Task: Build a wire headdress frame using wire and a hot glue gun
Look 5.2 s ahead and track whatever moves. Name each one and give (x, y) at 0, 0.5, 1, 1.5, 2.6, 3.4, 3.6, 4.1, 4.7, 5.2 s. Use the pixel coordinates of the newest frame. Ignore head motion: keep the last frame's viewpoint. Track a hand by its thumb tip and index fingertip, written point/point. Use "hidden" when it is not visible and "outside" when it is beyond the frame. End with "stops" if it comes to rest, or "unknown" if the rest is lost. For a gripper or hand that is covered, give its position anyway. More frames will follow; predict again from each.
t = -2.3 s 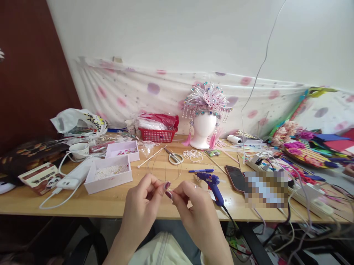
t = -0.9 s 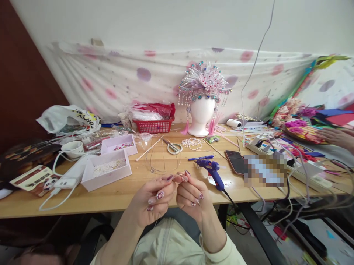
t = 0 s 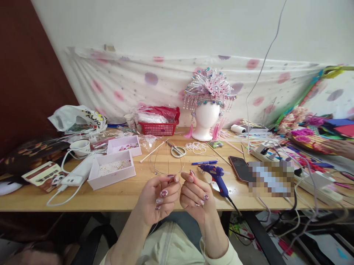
thin silver wire strand: (180, 173) (176, 171) (174, 170) (175, 168) (165, 165) (161, 173) (164, 174) (169, 173) (174, 184) (166, 192)
left hand: (175, 176)/(172, 182) (172, 174)/(164, 179) (164, 173)/(157, 178) (158, 173)/(151, 176) (144, 164)/(145, 160) (135, 156)/(137, 163) (139, 161)/(138, 169) (157, 158)/(154, 145) (171, 180)/(168, 186) (162, 182)/(161, 191)
right hand: (190, 173)/(193, 181) (182, 174)/(191, 184) (187, 169)/(194, 179) (191, 167)/(197, 177) (196, 180)/(186, 174) (187, 191)/(178, 199) (187, 189)/(178, 195) (182, 186)/(174, 194) (180, 186)/(175, 194) (179, 207)/(178, 222)

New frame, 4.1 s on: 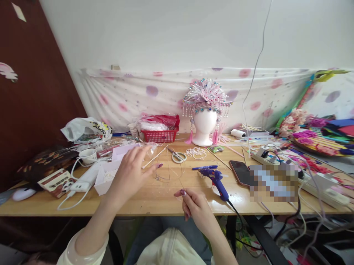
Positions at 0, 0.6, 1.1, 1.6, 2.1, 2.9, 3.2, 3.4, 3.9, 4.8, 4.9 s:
thin silver wire strand: (169, 177) (174, 188) (166, 195) (170, 186) (174, 178) (180, 185) (182, 184) (181, 183) (173, 189) (171, 178) (173, 174)
left hand: (157, 163)/(154, 151) (170, 183)/(167, 189) (161, 185)/(161, 194) (163, 175)/(162, 182) (173, 170)/(163, 177) (182, 182)/(169, 184) (184, 180)/(172, 182) (182, 180)/(169, 182) (173, 185)/(164, 185) (167, 170)/(159, 171) (167, 166)/(160, 168)
right hand: (180, 188)/(174, 198) (179, 190)/(175, 198) (178, 209)/(177, 224) (182, 205)/(181, 222) (190, 205)/(185, 218) (180, 194)/(175, 203) (183, 192)/(179, 204) (184, 193)/(177, 201) (181, 199)/(173, 201) (187, 193)/(177, 200) (190, 191)/(182, 200)

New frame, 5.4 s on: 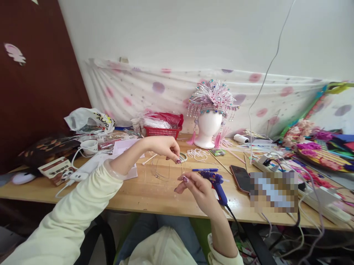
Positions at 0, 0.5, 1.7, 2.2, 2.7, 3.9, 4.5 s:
thin silver wire strand: (181, 167) (177, 158) (178, 159) (180, 156) (176, 151) (172, 141) (168, 145)
left hand: (179, 163)/(174, 163) (176, 155)/(170, 156) (171, 160)/(173, 164) (165, 162)/(168, 160) (162, 153)/(163, 159) (156, 142)/(157, 141) (157, 150)/(156, 147)
right hand: (185, 177)/(180, 179) (181, 166)/(180, 169) (189, 161)/(185, 169) (190, 159)/(185, 166) (194, 153)/(191, 163) (183, 146)/(183, 144) (179, 153)/(181, 150)

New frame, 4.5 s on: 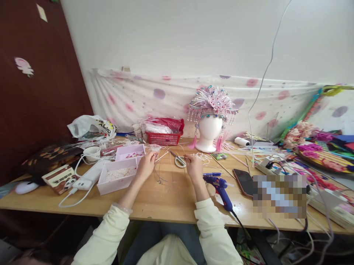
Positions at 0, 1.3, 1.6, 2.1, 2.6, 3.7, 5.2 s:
thin silver wire strand: (170, 150) (174, 137) (174, 133) (195, 158) (165, 142) (164, 110) (157, 99)
white-handled scissors: (179, 160) (179, 160) (179, 160) (179, 160) (179, 160) (180, 161) (192, 143)
left hand: (160, 155)/(158, 153) (156, 153)/(155, 153) (156, 158)/(156, 154) (148, 161)/(147, 155) (153, 151)/(152, 149) (153, 117)/(157, 113) (143, 105)/(150, 110)
right hand: (181, 158)/(184, 155) (184, 159)/(184, 160) (190, 164)/(189, 160) (263, 191)/(262, 191) (195, 153)/(195, 154) (178, 155)/(179, 155) (194, 134)/(187, 153)

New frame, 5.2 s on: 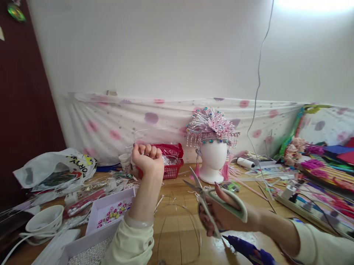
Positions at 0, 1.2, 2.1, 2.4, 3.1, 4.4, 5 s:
thin silver wire strand: (152, 131) (173, 148) (170, 139) (175, 151) (189, 155) (182, 195) (174, 189)
white-handled scissors: (213, 200) (201, 180) (195, 204) stops
left hand: (132, 140)/(142, 147) (170, 149)/(172, 148) (158, 142)/(159, 153) (159, 154)/(165, 158) (164, 161)/(163, 170) (176, 204)/(164, 211) (153, 192)/(154, 190)
right hand: (214, 186)/(204, 212) (188, 179)/(191, 187) (191, 171)/(188, 171) (193, 153)/(189, 163) (208, 156)/(215, 160) (196, 196)/(198, 203) (190, 185)/(187, 186)

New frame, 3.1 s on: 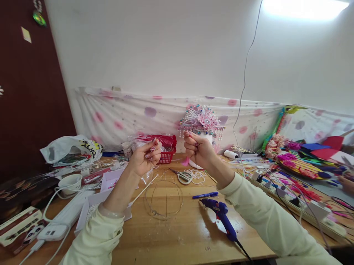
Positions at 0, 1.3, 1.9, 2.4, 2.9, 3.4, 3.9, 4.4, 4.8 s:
thin silver wire strand: (172, 134) (168, 162) (165, 166) (164, 171) stops
left hand: (156, 138)/(155, 142) (163, 166)/(155, 172) (149, 167)/(150, 167) (149, 174)/(149, 174) unknown
right hand: (184, 134)/(188, 137) (176, 162)/(179, 168) (178, 163)/(175, 165) (174, 171)/(173, 170) (175, 171)/(174, 171) unknown

